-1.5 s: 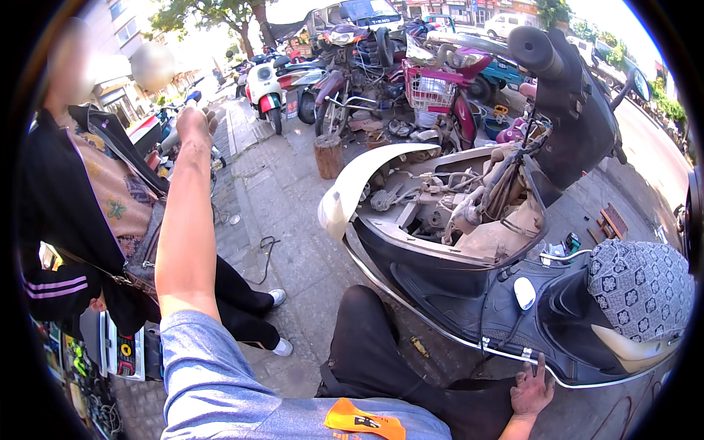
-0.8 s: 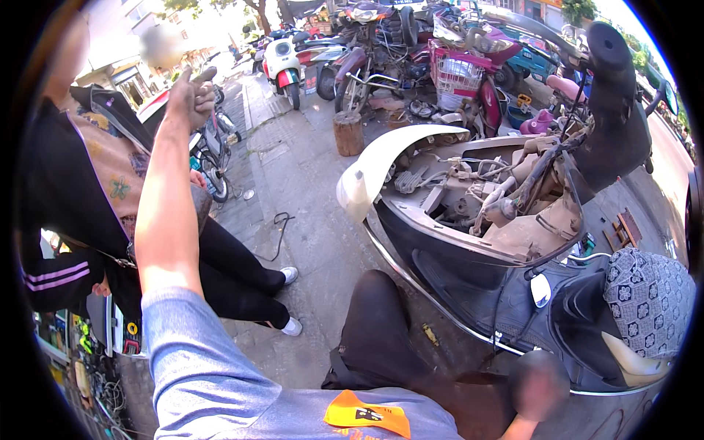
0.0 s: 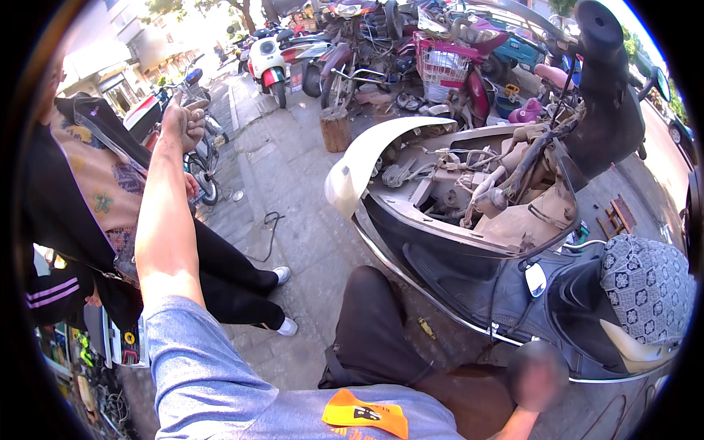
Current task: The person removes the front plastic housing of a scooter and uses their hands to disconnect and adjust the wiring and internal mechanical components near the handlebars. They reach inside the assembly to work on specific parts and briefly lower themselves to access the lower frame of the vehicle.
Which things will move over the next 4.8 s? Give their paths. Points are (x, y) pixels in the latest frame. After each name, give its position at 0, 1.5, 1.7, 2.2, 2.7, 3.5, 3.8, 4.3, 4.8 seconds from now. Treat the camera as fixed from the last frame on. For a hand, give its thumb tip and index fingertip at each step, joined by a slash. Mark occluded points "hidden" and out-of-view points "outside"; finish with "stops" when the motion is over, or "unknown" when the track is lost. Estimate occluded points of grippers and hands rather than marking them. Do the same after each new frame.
left hand: (178, 89)/(208, 100) (373, 231)/(396, 265) (380, 257)/(397, 292) (271, 96)/(283, 101) (295, 113)/(303, 108) (387, 275)/(400, 291) (398, 276)/(416, 294) (383, 282)/(404, 300) (226, 80)/(238, 82)
right hand: (559, 367)/(545, 350) (557, 375)/(545, 346) (556, 379)/(547, 345) (562, 378)/(552, 349) (565, 383)/(554, 352) (438, 434)/(433, 433) (524, 428)/(528, 423) (547, 332)/(537, 320) (547, 329)/(539, 317)

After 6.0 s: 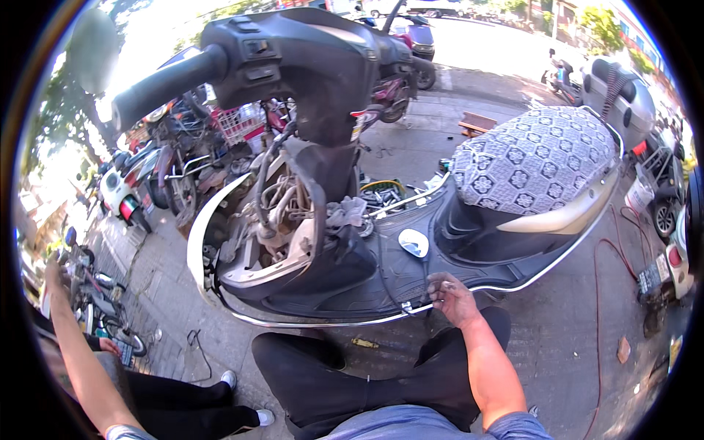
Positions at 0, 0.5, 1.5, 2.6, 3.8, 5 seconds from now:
left hand: (55, 248)/(61, 250) (72, 198)/(76, 198) (67, 247)/(74, 250) (52, 257)/(58, 259) (248, 344)/(258, 352) (289, 334)/(316, 346)
right hand: (445, 283)/(433, 278) (454, 287)/(443, 279) (462, 274)/(450, 268) (465, 275)/(451, 268) (450, 281)/(437, 276) (410, 276)/(409, 272)

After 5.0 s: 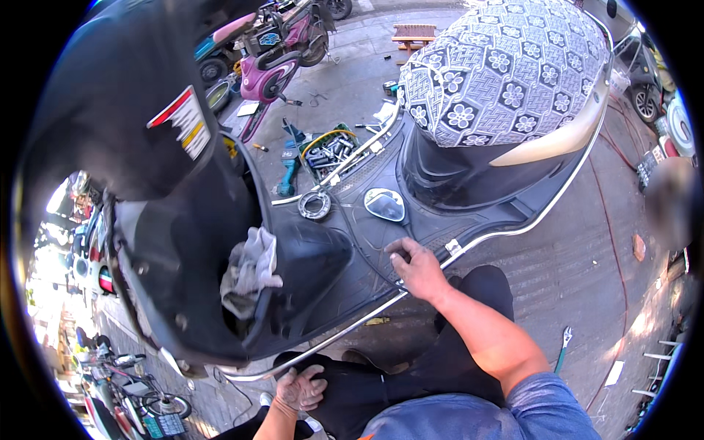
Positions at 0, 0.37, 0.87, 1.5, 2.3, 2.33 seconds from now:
left hand: (289, 369)/(322, 369) (307, 375)/(337, 381) (357, 407)/(355, 414) (174, 369)/(183, 374) (58, 339)/(64, 335) (78, 347)/(83, 346)
right hand: (392, 259)/(389, 253) (363, 302)/(363, 296) (519, 311)/(503, 301) (533, 417)/(531, 418) (519, 433)/(522, 427) (520, 436)/(522, 429)

